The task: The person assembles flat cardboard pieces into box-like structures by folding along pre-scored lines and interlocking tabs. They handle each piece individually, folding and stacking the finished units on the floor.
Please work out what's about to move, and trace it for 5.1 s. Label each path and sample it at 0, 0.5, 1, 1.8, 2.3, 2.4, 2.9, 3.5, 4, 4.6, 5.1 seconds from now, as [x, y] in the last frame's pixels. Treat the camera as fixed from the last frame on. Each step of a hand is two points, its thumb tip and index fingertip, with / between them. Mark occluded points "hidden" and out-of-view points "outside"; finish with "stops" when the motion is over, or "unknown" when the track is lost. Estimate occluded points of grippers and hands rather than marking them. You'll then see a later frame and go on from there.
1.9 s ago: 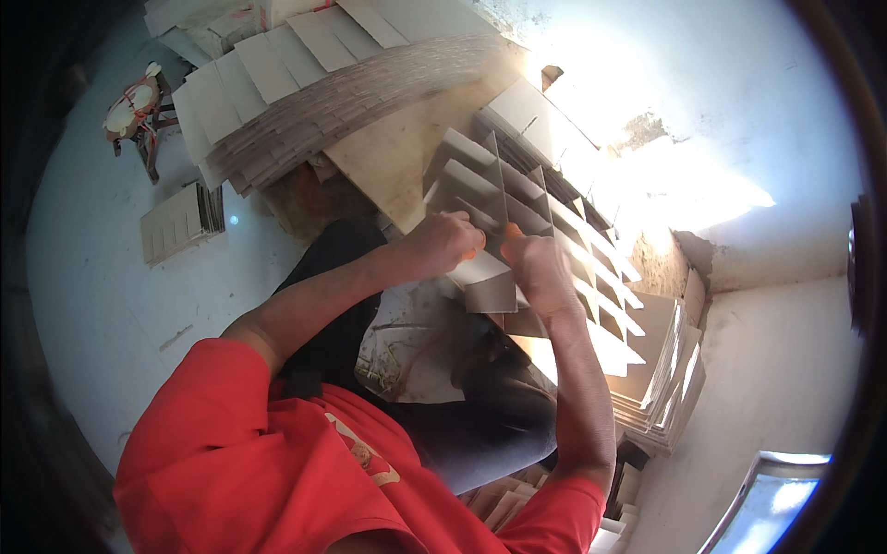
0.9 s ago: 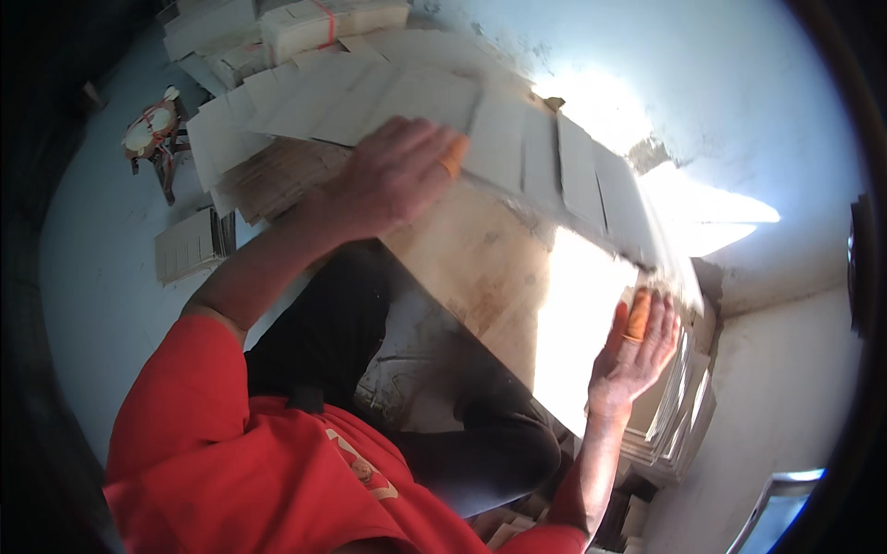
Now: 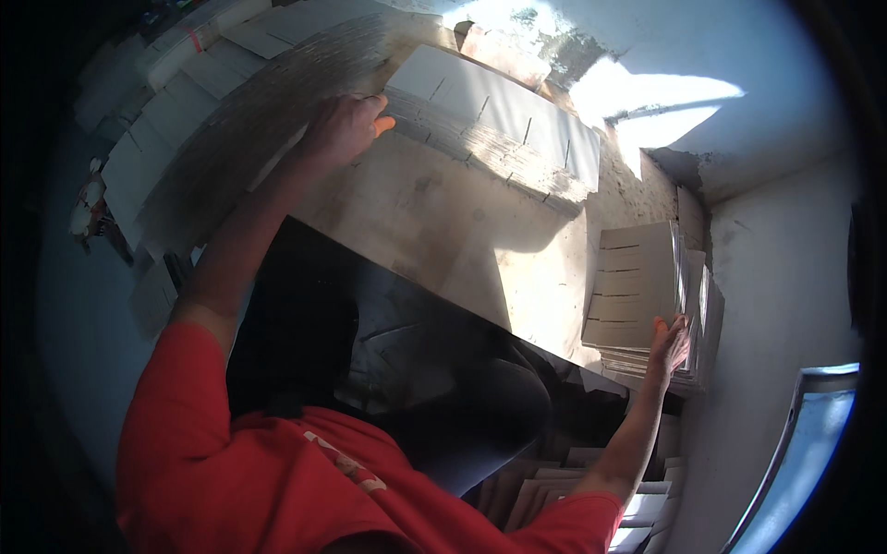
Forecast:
short slotted cardboard piece: [635, 284] [663, 222] [616, 212] [628, 221] [633, 222] [633, 228] [627, 227] [627, 225] [618, 224] stops
long slotted cardboard strip: [492, 118] [494, 108] [497, 119] [482, 142] [462, 209] [463, 225] [481, 234] [464, 259] hidden hidden hidden
long slotted cardboard strip: hidden hidden hidden hidden [518, 124] [518, 124] [503, 116] [494, 170] [494, 235] [508, 227] [510, 226]
long slotted cardboard strip: hidden hidden hidden hidden hidden hidden hidden [527, 125] [527, 125] [507, 121] [509, 137]
left hand: [391, 122]/[381, 101] [530, 149]/[533, 127] [529, 153]/[522, 147] [531, 200]/[541, 190] [528, 289]/[547, 248] [550, 255]/[562, 204] [541, 161]/[546, 157] [540, 235]/[548, 224] [560, 227]/[558, 186] [542, 157]/[541, 150] [547, 171]/[550, 164]
right hand: [661, 323]/[679, 323] [653, 324]/[661, 320] [623, 274]/[623, 274] [609, 260]/[607, 261] [602, 271]/[594, 272] [597, 275]/[591, 286] [592, 257]/[579, 280] [592, 263]/[586, 264] [590, 269]/[590, 264] [589, 257]/[582, 269] [584, 261]/[580, 269]

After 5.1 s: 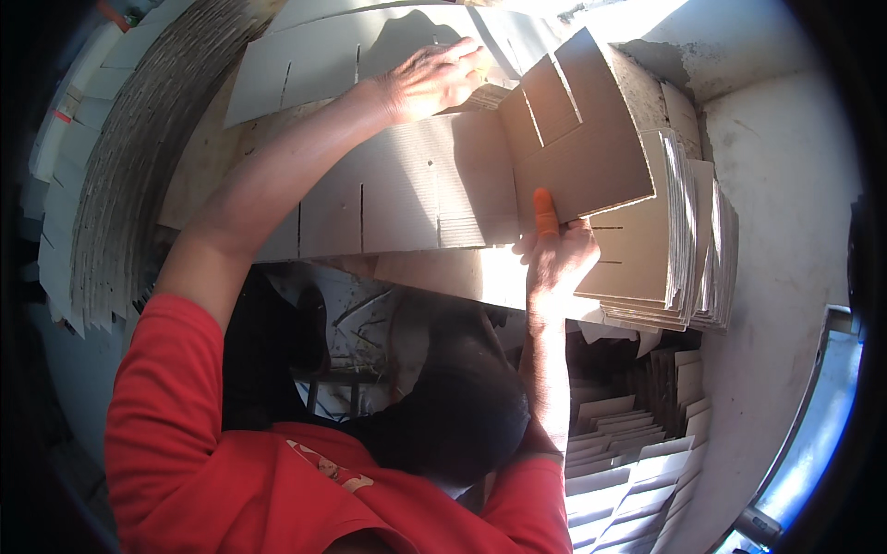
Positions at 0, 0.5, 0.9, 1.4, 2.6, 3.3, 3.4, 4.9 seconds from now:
short slotted cardboard piece: [571, 141] [570, 136] [588, 144] [585, 144] [570, 135] [573, 113] [556, 117] [537, 224]
long slotted cardboard strip: [374, 58] [374, 68] [377, 147] [410, 187] [407, 183] [351, 273] [348, 273] [391, 143]
long slotted cardboard strip: hidden [381, 3] [381, 3] [383, 35] [406, 26] [321, 122] [310, 143] [390, 102]
short slotted cardboard piece: [631, 249] [631, 249] [631, 249] [631, 249] [631, 249] [631, 249] [631, 249] [628, 210]
left hand: [467, 85]/[471, 76] [462, 121]/[470, 111] [475, 222]/[484, 209] [449, 72]/[453, 44] [470, 75]/[479, 67] [468, 155]/[462, 168] [464, 147]/[454, 159] [356, 132]/[363, 98]
right hand: [542, 198]/[540, 207] [540, 191]/[540, 200] [569, 207]/[586, 180] [568, 210]/[580, 197] [546, 197]/[560, 190] [568, 187]/[567, 195] [564, 183]/[563, 188] [653, 240]/[679, 234]

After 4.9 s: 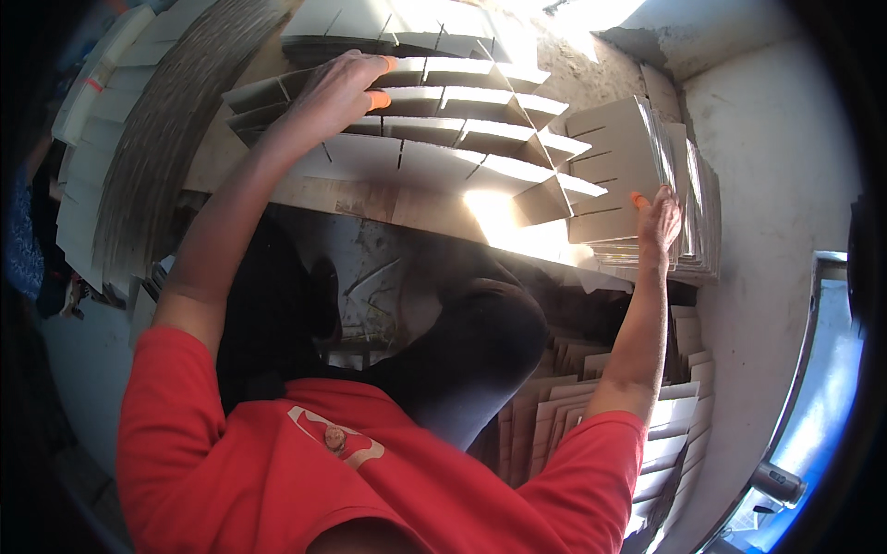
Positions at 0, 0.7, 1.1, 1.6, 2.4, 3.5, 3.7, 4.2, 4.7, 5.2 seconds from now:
long slotted cardboard strip: [416, 166] [425, 185] [418, 189] [417, 192] [398, 185] [398, 185] [398, 185] [398, 185] [386, 192] [385, 189]
long slotted cardboard strip: [423, 132] [423, 132] [423, 132] [423, 132] [413, 128] [399, 135] stops
long slotted cardboard strip: [416, 100] [346, 104] [346, 104] [346, 104] [420, 99] [375, 109] stops
long slotted cardboard strip: [413, 71] [301, 78] stops
short slotted cardboard piece: [613, 169] [697, 107] [546, 98] [526, 95] [530, 93] [462, 135] stops
short slotted cardboard piece: hidden [602, 232] [602, 232] [602, 232] [602, 232] [602, 232] [609, 175] [538, 74] [349, 107] [355, 106]
left hand: [385, 94]/[391, 68] [400, 164]/[391, 166] [416, 173]/[406, 168] [415, 175]/[415, 164] [406, 116]/[405, 102] [342, 136]/[343, 100] [340, 150]/[340, 115] [360, 186]/[361, 152] [364, 178]/[370, 169] [366, 175]/[372, 166]
right hand: [637, 196]/[661, 190] [720, 158]/[729, 152] [620, 125]/[639, 79] [591, 119]/[608, 75] [594, 124]/[612, 81] [630, 196]/[657, 189] [634, 208]/[658, 200] [659, 126]/[692, 83] [514, 101]/[524, 27] [491, 113]/[504, 44]

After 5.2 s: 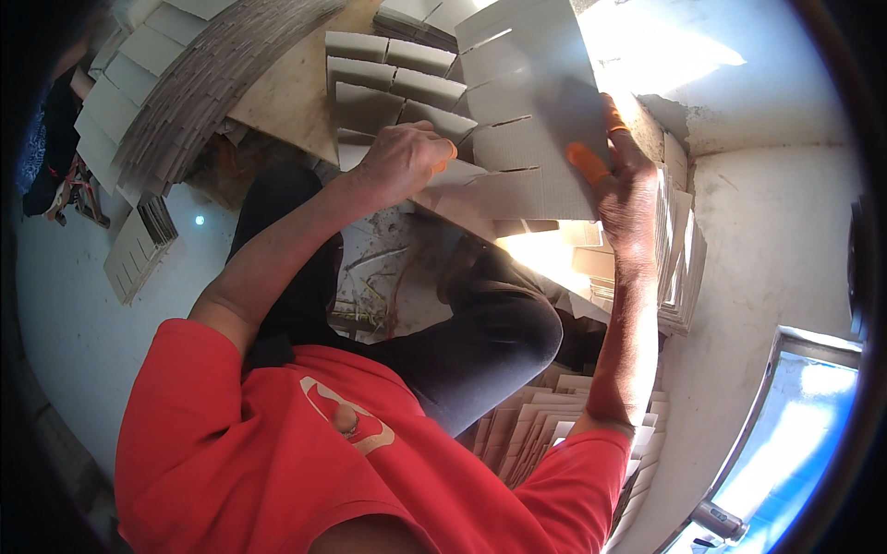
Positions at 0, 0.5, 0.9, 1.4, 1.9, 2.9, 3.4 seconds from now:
long slotted cardboard strip: [455, 180] [459, 175] [454, 183] [491, 187] [484, 182] [403, 170] [401, 170]
short slotted cardboard piece: [529, 114] [483, 100] [474, 111] [479, 142] [479, 142] hidden hidden
short slotted cardboard piece: [596, 252] [596, 252] [596, 252] [596, 252] [706, 180] [449, 74] [435, 72]
left hand: [438, 161]/[446, 156] [442, 156]/[448, 151] [442, 162]/[449, 154] [415, 169]/[435, 133] [395, 156]/[406, 121] [393, 149]/[400, 137] [397, 148]/[404, 136]
right hand: [577, 150]/[602, 102] [511, 159]/[525, 90] [478, 188]/[489, 128] [635, 248]/[658, 249] [688, 228]/[706, 231] [524, 84]/[527, 56] [495, 127]/[502, 67]

